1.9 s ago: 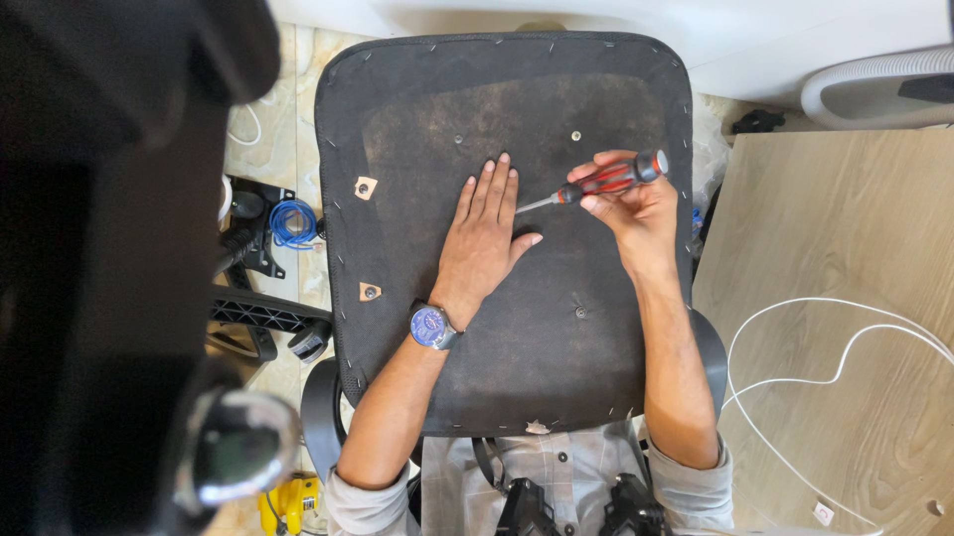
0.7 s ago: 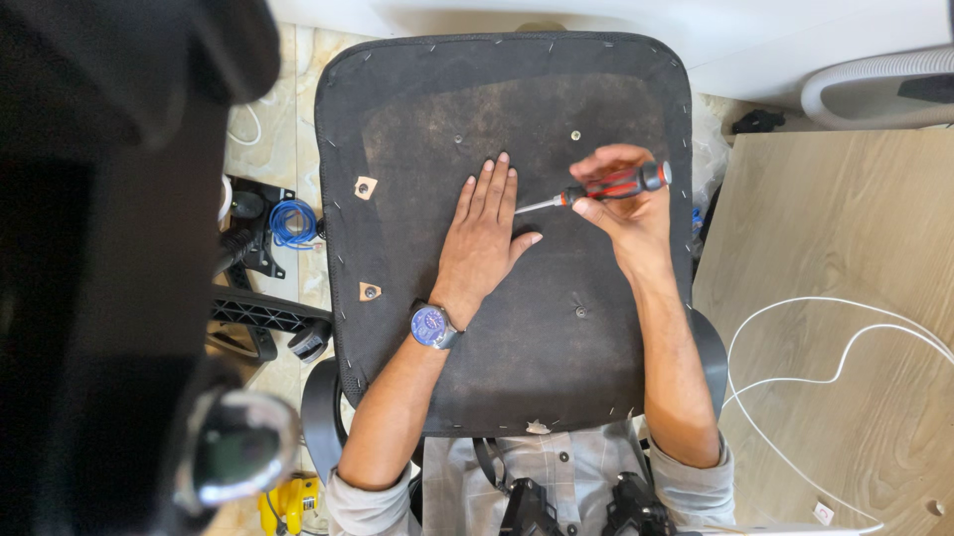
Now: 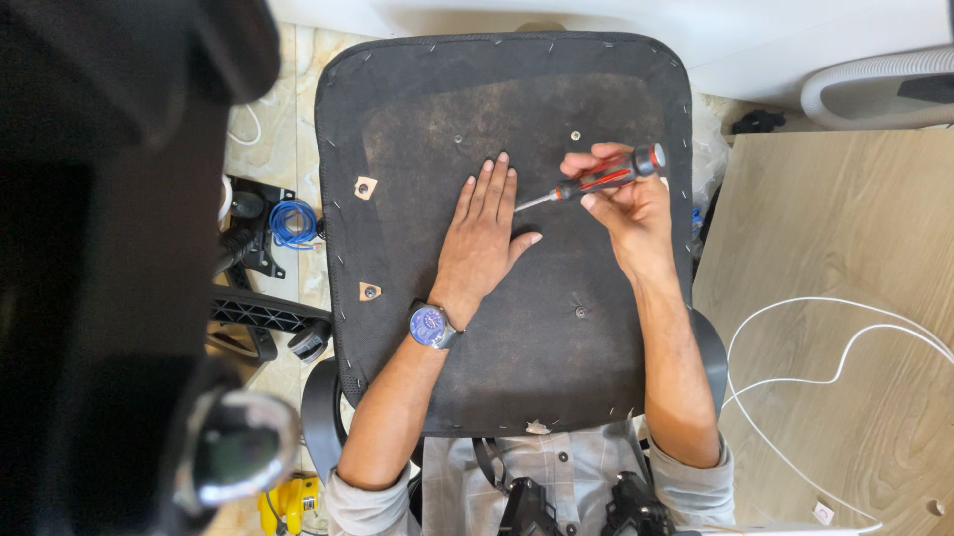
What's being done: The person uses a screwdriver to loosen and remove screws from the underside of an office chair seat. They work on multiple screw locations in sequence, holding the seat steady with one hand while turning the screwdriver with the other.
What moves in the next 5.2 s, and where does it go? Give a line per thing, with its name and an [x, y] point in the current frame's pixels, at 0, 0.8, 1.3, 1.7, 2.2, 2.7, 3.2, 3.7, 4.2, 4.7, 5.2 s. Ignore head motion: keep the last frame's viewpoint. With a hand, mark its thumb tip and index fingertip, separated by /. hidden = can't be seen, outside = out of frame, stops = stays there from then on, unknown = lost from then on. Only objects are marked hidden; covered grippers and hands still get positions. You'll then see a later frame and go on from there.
red and black screwdriver: [596, 179] [599, 190] [599, 195] [599, 194] [592, 191] [560, 191] [587, 193] [594, 187] [601, 191] [603, 192] [597, 184]
left hand: [542, 237]/[509, 171] [542, 236]/[509, 169] [541, 235]/[509, 169] [534, 228]/[509, 171] [514, 216]/[516, 189] [494, 216]/[513, 190] [503, 217]/[518, 191] [526, 218]/[526, 170] [535, 224]/[524, 172] [511, 211]/[518, 172] [513, 209]/[516, 172]
right hand: [580, 206]/[597, 156] [570, 210]/[588, 169] [572, 209]/[599, 165] [576, 204]/[604, 170] [571, 204]/[599, 165] [688, 214]/[657, 248] [579, 224]/[594, 157] [581, 202]/[603, 153] [579, 209]/[599, 166] [574, 204]/[604, 163] [571, 212]/[591, 169]

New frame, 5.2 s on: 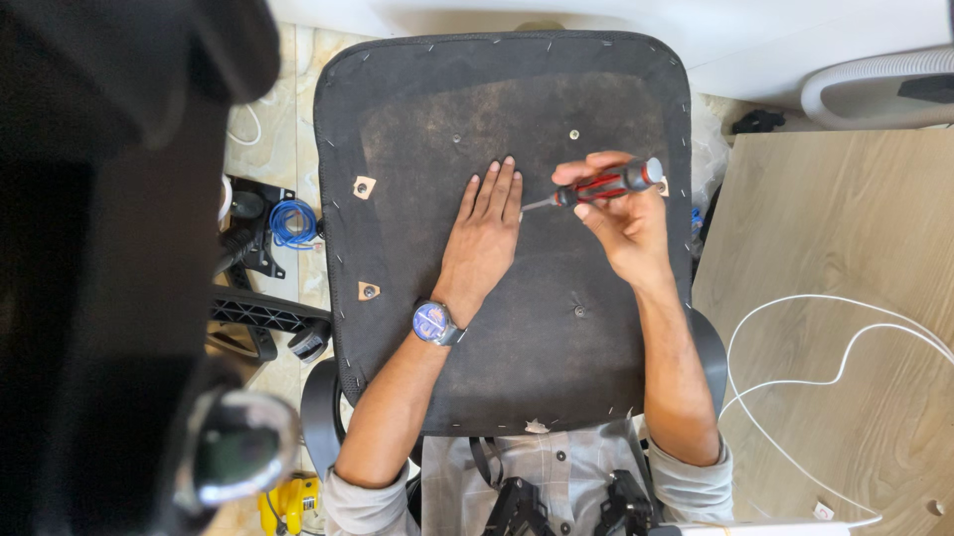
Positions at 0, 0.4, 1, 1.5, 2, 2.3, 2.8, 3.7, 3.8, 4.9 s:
red and black screwdriver: [596, 186] [597, 192] [633, 183] [616, 267] [604, 296] [605, 309] [631, 289] [629, 294] [626, 295] [633, 282]
left hand: [512, 210]/[515, 174] [516, 212]/[513, 172] [518, 214]/[516, 176] [574, 314]/[588, 296] [580, 315]/[583, 309] [581, 319]/[577, 312] [589, 319]/[591, 303] [586, 316]/[586, 299] [589, 317]/[585, 298] [586, 318]/[592, 303]
right hand: [570, 214]/[590, 171] [572, 205]/[593, 165] [626, 179]/[645, 156] [597, 266]/[614, 282] [573, 307]/[579, 285] [580, 327]/[598, 292] [611, 302]/[617, 276] [601, 319]/[616, 273] [604, 323]/[615, 273] [600, 304]/[612, 266]

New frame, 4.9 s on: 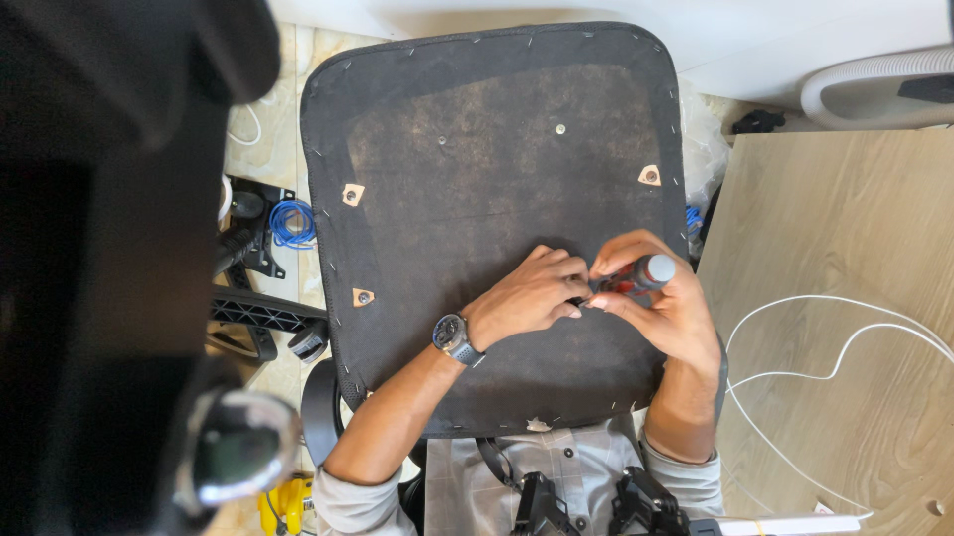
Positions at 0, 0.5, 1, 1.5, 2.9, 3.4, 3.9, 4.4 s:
red and black screwdriver: [625, 280] [616, 259] [606, 233] [606, 252] [624, 223] [612, 207] [606, 213] [608, 202]
left hand: [580, 316]/[586, 301] [581, 319]/[576, 301] [582, 316]/[574, 300] [577, 315]/[577, 302] [583, 291]/[571, 274] [540, 227]/[532, 200] [536, 224]/[521, 177] [535, 224]/[520, 177]
right hand: [592, 303]/[603, 264] [593, 282]/[605, 236] [597, 250]/[603, 198] [589, 275]/[597, 219] [619, 232]/[629, 191] [594, 222]/[614, 182] [569, 225]/[596, 194] [575, 220]/[607, 174]

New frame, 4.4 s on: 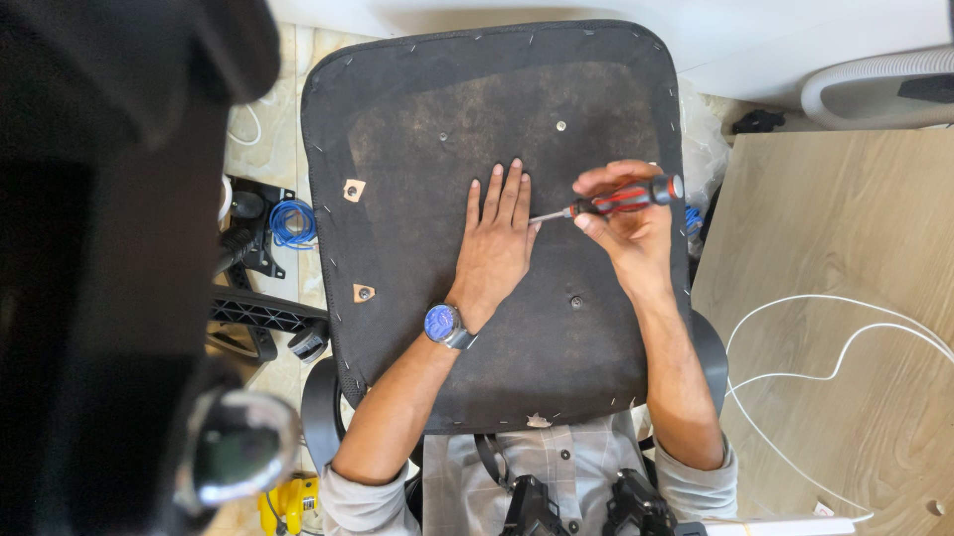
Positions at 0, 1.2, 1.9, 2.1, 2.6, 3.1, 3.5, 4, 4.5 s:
red and black screwdriver: [611, 201] [618, 213] [615, 246] [610, 250] [599, 226] [585, 219] [589, 226] [628, 198] [608, 195]
left hand: [537, 223]/[523, 176] [575, 286]/[586, 253] [581, 304]/[575, 298] [581, 308]/[577, 298] [586, 306]/[579, 292] [586, 307]/[574, 286] [589, 306]/[579, 274] [568, 262]/[556, 233] [519, 218]/[522, 176]
right hand: [578, 219]/[611, 173] [609, 221]/[623, 182] [607, 257]/[609, 218] [598, 266]/[609, 218] [582, 249]/[586, 198] [575, 237]/[575, 200] [575, 243]/[582, 198] [614, 205]/[635, 162] [592, 208]/[617, 175]

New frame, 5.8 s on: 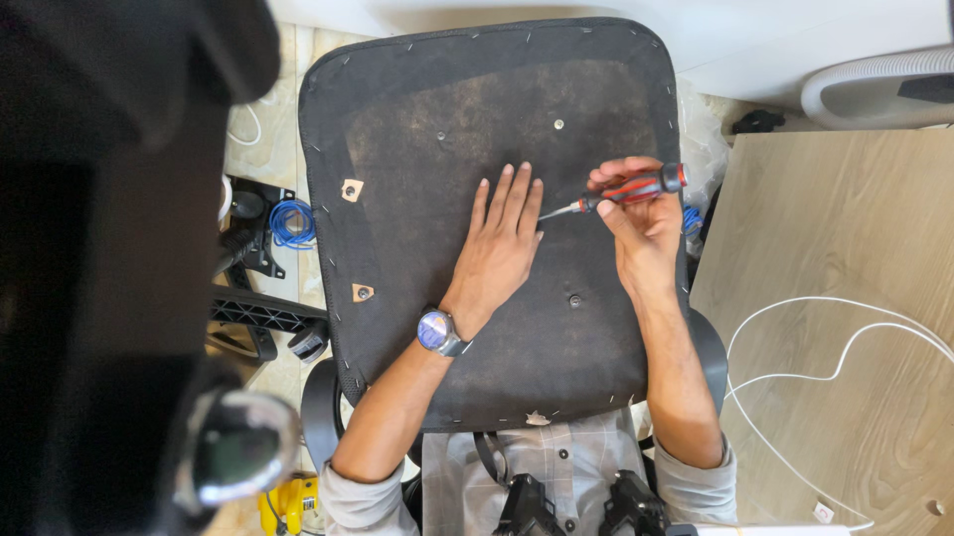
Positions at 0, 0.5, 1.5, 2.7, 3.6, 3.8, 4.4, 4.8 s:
red and black screwdriver: [617, 194] [609, 197] [618, 211] [598, 202] [612, 201] stops
left hand: [541, 233]/[538, 188] [568, 323]/[577, 315] [580, 312]/[575, 296] [580, 313]/[581, 300] [569, 301]/[574, 298] [575, 306]/[568, 299] [588, 314]/[576, 292] [568, 306]/[582, 303]

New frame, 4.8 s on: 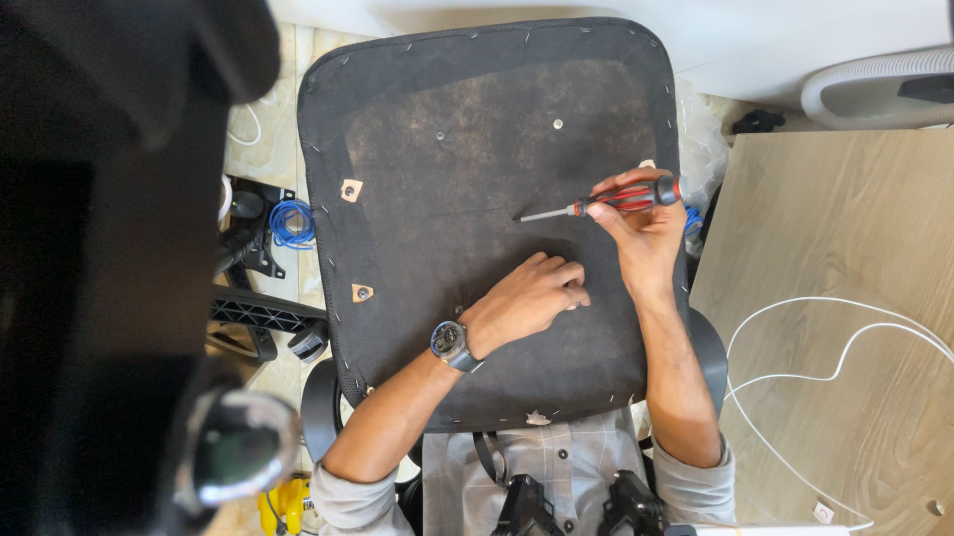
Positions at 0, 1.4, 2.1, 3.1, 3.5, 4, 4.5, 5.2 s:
red and black screwdriver: [607, 203] [606, 197] [612, 201] [626, 206] [629, 213] [617, 202] [628, 201] [618, 201]
left hand: [567, 306]/[580, 303] [590, 312]/[572, 297] [579, 319]/[573, 301] [575, 328]/[578, 311] [581, 333]/[578, 322] stops
right hand: [590, 208]/[621, 182] [599, 206]/[628, 171] [602, 208]/[632, 177] [625, 212]/[652, 176] [615, 212]/[643, 191] [613, 210]/[640, 176] [620, 212]/[651, 172] [609, 211]/[642, 173]

